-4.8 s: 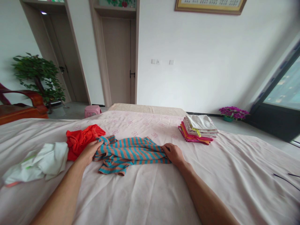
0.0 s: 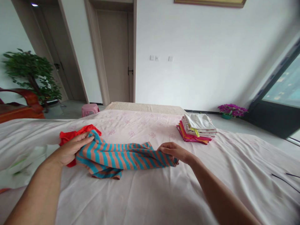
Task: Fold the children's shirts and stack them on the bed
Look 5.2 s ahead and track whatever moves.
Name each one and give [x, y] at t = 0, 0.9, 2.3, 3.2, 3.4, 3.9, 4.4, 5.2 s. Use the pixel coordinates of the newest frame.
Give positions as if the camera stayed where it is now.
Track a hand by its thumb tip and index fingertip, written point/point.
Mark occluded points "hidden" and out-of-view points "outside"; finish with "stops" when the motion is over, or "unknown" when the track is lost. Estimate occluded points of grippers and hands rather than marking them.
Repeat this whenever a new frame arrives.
teal and orange striped shirt: [124, 157] [134, 140] [145, 148] [144, 151] [142, 149] [141, 150] [142, 150] [143, 148]
right hand: [161, 147]/[160, 152] [170, 119]/[171, 121] [186, 159]/[184, 153] [139, 145]/[141, 137] [154, 139]/[156, 133] [156, 133]/[158, 128] [163, 130]/[166, 126] [166, 143]/[168, 137]

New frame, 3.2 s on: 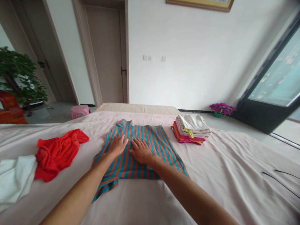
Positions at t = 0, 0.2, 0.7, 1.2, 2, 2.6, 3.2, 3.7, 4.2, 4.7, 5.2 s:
teal and orange striped shirt: [137, 155] [134, 153] [133, 154] [134, 154] [135, 152] [133, 153] [131, 153] [132, 154] [134, 156] [135, 155] [137, 144]
left hand: [126, 140]/[124, 135] [118, 141]/[115, 135] [114, 140]/[112, 135] [112, 141]/[112, 135] [110, 149]/[107, 141] [99, 166]/[102, 154] [91, 169]/[92, 156] [86, 176]/[91, 163] [74, 197]/[87, 183] [87, 171]/[92, 167] [105, 142]/[104, 143]
right hand: [131, 150]/[133, 140] [148, 141]/[150, 135] [149, 135]/[151, 130] [157, 131]/[160, 127] [159, 145]/[162, 138] [159, 162]/[159, 151] [166, 160]/[165, 151] [168, 160]/[167, 152] [169, 168]/[167, 162] [175, 174]/[173, 177] [169, 146]/[168, 146]

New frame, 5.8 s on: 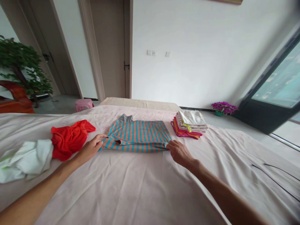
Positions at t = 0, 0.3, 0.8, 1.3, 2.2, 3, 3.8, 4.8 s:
teal and orange striped shirt: [137, 137] [136, 146] [136, 146] [137, 146] [138, 145] [137, 145] [140, 146] [141, 146]
left hand: [102, 143]/[106, 139] [99, 155]/[102, 151] [107, 158]/[112, 154] [116, 145]/[117, 146] [107, 153]/[108, 147] [127, 167]/[131, 152] [109, 166]/[109, 154] [104, 156]/[105, 151]
right hand: [174, 151]/[169, 152] [175, 159]/[170, 159] [152, 156]/[149, 156] [151, 154]/[149, 154] [156, 153]/[158, 153] [148, 165]/[143, 151] [174, 142]/[173, 142] [181, 151]/[175, 147]

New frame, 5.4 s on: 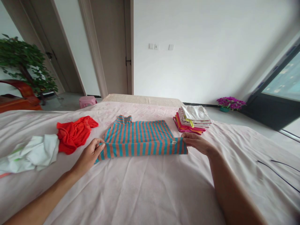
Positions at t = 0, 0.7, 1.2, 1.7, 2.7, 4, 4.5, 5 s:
teal and orange striped shirt: [140, 139] [139, 139] [139, 138] [139, 138] [137, 146] [133, 149] stops
left hand: [105, 145]/[104, 144] [104, 143]/[104, 137] [119, 147]/[124, 142] [124, 156]/[128, 143] [91, 166]/[106, 159] [115, 125]/[112, 122] [121, 121]/[121, 121] [115, 133]/[120, 132]
right hand: [182, 139]/[182, 140] [176, 137]/[175, 131] [168, 138]/[166, 131] [161, 147]/[159, 137] [181, 158]/[174, 159] [157, 130]/[158, 125] stops

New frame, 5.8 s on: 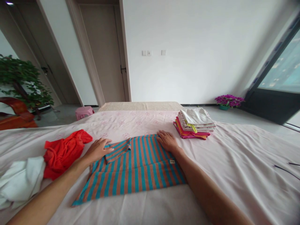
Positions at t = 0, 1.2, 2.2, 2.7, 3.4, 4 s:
teal and orange striped shirt: [133, 165] [137, 171] [140, 171] [142, 172] [137, 171] [134, 171]
left hand: [112, 149]/[112, 142] [95, 167]/[98, 166] [104, 175]/[112, 174] [132, 158]/[134, 157] [127, 167]/[127, 154] [107, 173]/[106, 159]
right hand: [158, 138]/[158, 133] [178, 149]/[174, 150] [186, 160]/[180, 161] [170, 150]/[163, 145] [166, 157]/[166, 146] [168, 157]/[167, 147]

